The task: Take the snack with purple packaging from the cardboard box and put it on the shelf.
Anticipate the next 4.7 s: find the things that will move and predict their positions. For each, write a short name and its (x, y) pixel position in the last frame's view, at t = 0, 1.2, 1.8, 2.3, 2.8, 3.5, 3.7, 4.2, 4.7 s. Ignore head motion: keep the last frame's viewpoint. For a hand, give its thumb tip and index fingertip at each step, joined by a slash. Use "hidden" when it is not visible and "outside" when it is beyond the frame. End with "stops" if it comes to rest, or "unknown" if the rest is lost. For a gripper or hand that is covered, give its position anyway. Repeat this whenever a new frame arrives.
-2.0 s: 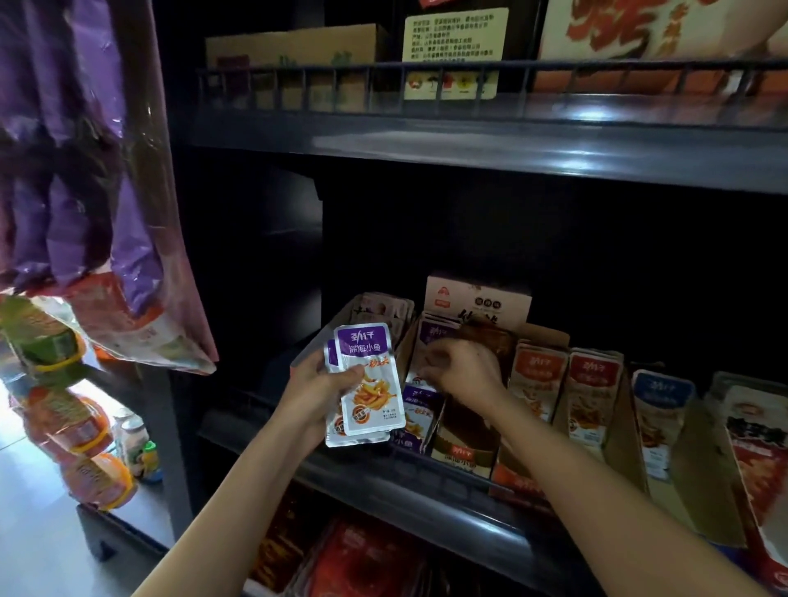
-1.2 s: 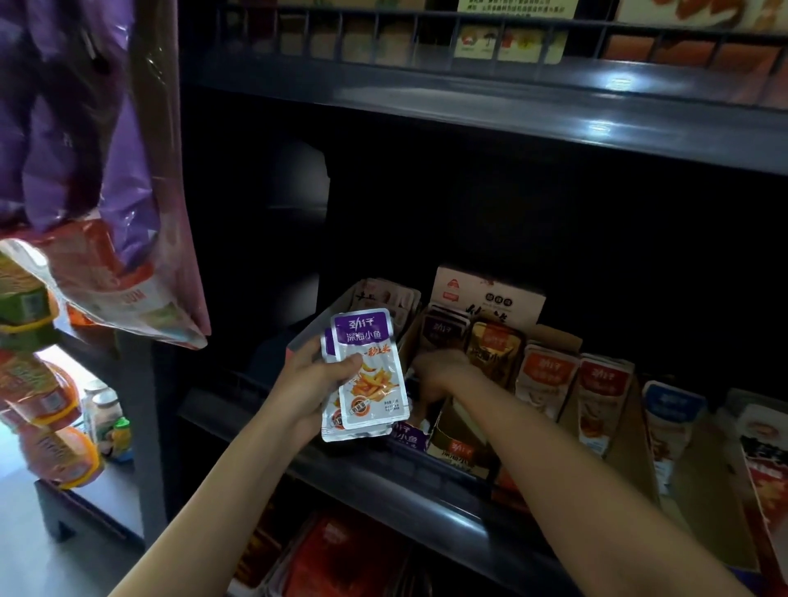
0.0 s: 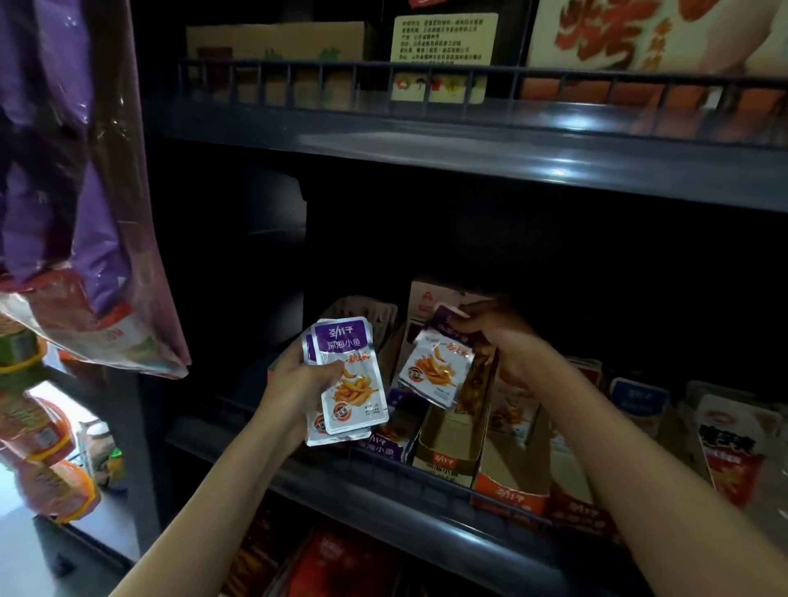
stack of purple-and-white snack packets: (347, 379) (492, 441) (510, 427) (505, 432) (492, 419) (439, 368) (436, 367) (406, 358) (401, 365)
purple-and-white snack packet: (396, 418) (396, 418) (396, 418) (402, 413) (388, 401) (391, 378) (392, 371) (376, 373) hidden
left hand: (342, 368)/(341, 340) (454, 400)/(453, 401) (409, 364)/(418, 376) (398, 431)/(400, 411) (395, 385)/(394, 365) (405, 351)/(409, 330) (398, 340)/(398, 328) (391, 330)/(398, 315) (390, 339)/(392, 319)
right hand: (446, 324)/(448, 313) (498, 427)/(513, 395) (513, 411)/(518, 384) (506, 412)/(509, 388) (495, 402)/(501, 383) (441, 355)/(450, 359) (442, 351)/(450, 360) (415, 346)/(421, 361) (412, 349)/(424, 361)

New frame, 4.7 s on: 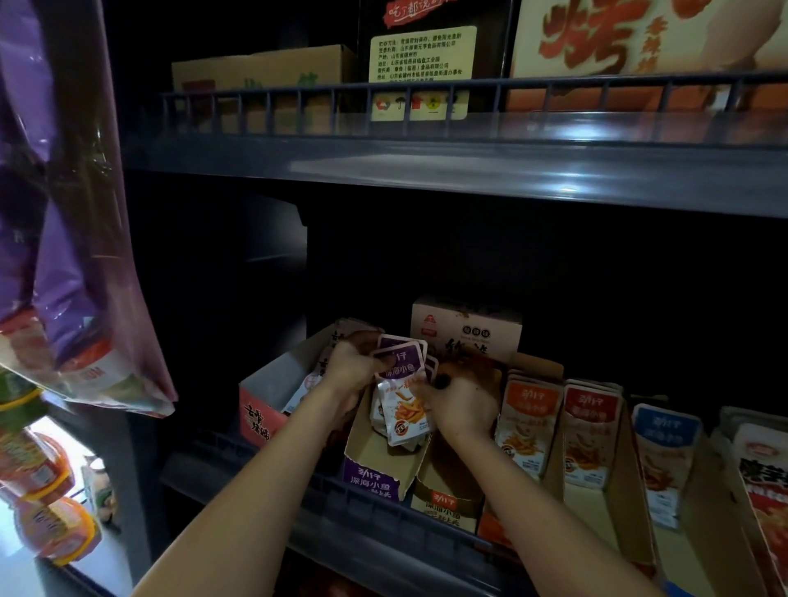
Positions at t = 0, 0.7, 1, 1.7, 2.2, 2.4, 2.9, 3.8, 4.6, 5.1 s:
stack of purple-and-white snack packets: (403, 394) (402, 402) (404, 398) (392, 413) (386, 412) (387, 413) (397, 414) (409, 396) (409, 387) (409, 387)
left hand: (391, 366)/(392, 344) (390, 362)/(395, 346) (397, 351)/(399, 340) (397, 370)/(404, 350) (385, 369)/(399, 353) (386, 364)/(401, 352) (392, 366)/(401, 349) (392, 382)/(402, 358) (414, 386)/(418, 373) (413, 385)/(418, 374)
right hand: (414, 376)/(428, 389) (417, 391)/(429, 375) (415, 389)/(444, 362) (438, 369)/(433, 368) (442, 354)/(435, 360) (437, 351)/(437, 357) (408, 376)/(416, 373) (428, 352)/(430, 354) (422, 372)/(429, 362) (418, 381)/(428, 371)

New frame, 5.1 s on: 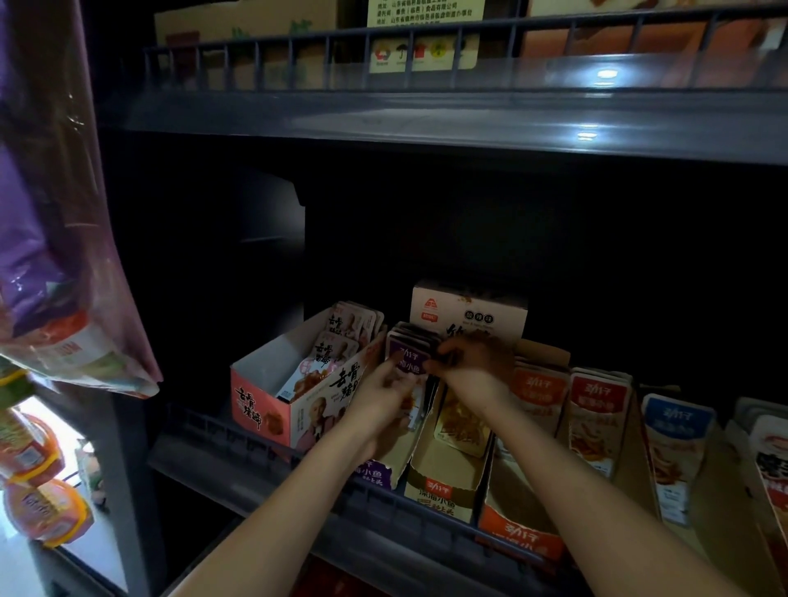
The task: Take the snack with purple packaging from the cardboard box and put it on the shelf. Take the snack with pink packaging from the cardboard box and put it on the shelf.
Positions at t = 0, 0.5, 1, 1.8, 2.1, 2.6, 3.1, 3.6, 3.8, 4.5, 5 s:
bunch of pink-and-white snack packets: hidden hidden hidden hidden hidden outside hidden hidden hidden outside (321, 444)
left hand: (412, 370)/(418, 360) (413, 369)/(418, 364) (522, 509)/(532, 513) outside outside outside unknown
right hand: (417, 367)/(428, 357) (434, 351)/(438, 344) outside outside outside outside unknown

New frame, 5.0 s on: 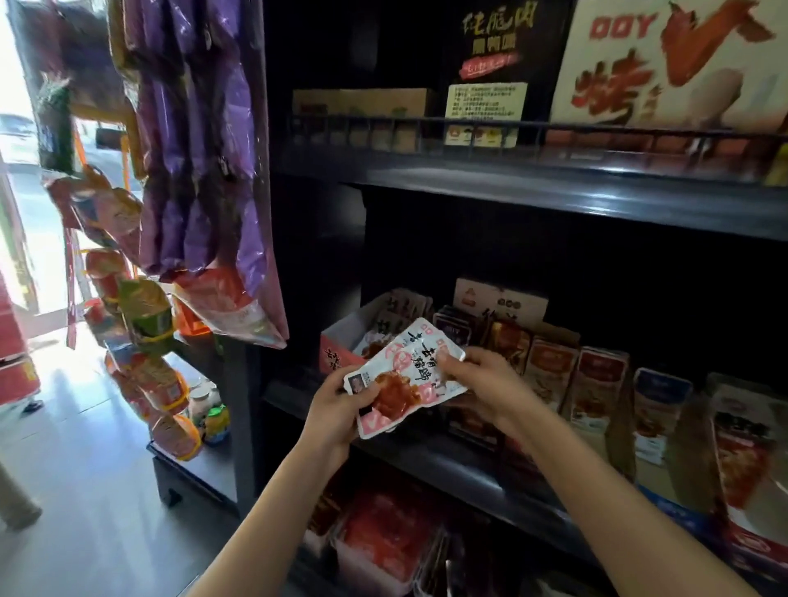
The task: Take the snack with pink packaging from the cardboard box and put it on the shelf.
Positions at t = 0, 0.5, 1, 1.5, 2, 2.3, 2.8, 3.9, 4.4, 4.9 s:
bunch of pink-and-white snack packets: (406, 377) (402, 331) (401, 309) (386, 344) (385, 342) (393, 326) (395, 334) (395, 327) stops
left hand: (383, 387)/(375, 373) (354, 330)/(340, 324) (352, 350)/(335, 324) (361, 349)/(338, 328) (362, 349)/(344, 331) (363, 349)/(343, 328) (364, 350)/(342, 326) (425, 374)/(405, 339) (432, 393)/(415, 353) (432, 398)/(412, 360)
right hand: (431, 358)/(434, 360) (426, 313)/(433, 314) (429, 298)/(428, 297) (394, 329)/(405, 321) (390, 326)/(400, 322) (407, 307)/(405, 306) (405, 314)/(415, 299) (435, 372)/(434, 350) (444, 370)/(434, 356) (432, 382)/(432, 357)

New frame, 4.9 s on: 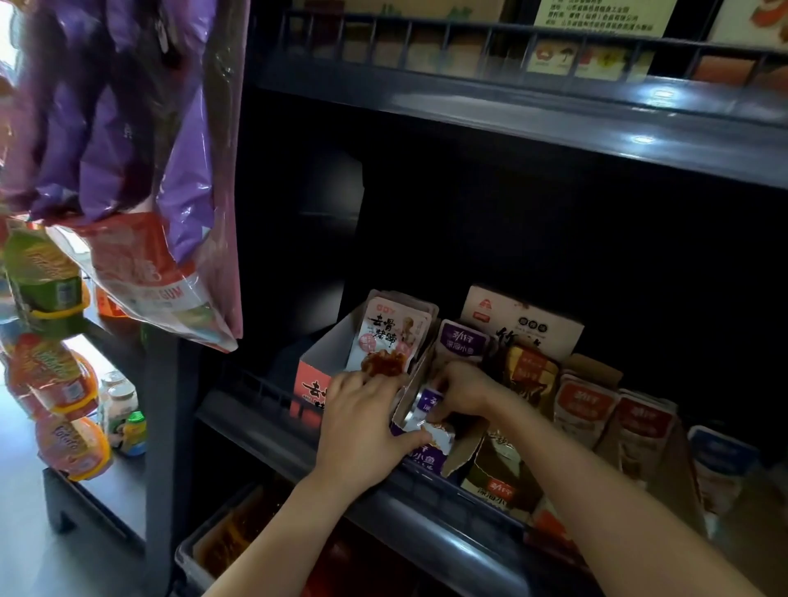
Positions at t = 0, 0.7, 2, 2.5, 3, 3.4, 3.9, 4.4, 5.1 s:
purple-and-white snack packet: (428, 418) (452, 378) (436, 421) (431, 415) (457, 378) (459, 380) (453, 382) (440, 424) (429, 420)
right hand: (429, 414)/(429, 381) (466, 341)/(463, 337) (440, 403)/(437, 366) (438, 404)/(433, 374) (463, 351)/(457, 336) (467, 349)/(464, 341) (462, 348)/(462, 332) (449, 364)/(457, 351) (432, 440)/(435, 383)

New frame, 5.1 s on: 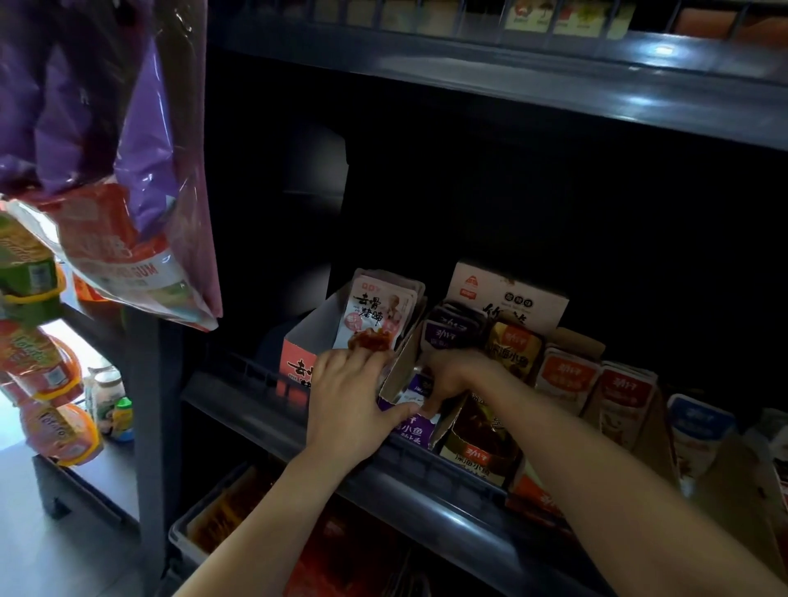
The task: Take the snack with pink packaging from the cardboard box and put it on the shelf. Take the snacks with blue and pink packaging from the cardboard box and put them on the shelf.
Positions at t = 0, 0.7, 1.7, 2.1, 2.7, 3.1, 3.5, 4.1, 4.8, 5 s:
purple-and-white snack packet: (416, 396) (439, 354) (446, 355) (446, 355) hidden hidden hidden hidden hidden hidden
left hand: (422, 406)/(388, 363) (421, 405)/(387, 365) (433, 406)/(393, 358) outside/(584, 589) outside outside outside outside outside outside
right hand: (419, 416)/(422, 361) (445, 328)/(441, 309) (487, 343)/(490, 304) outside outside outside outside outside outside outside

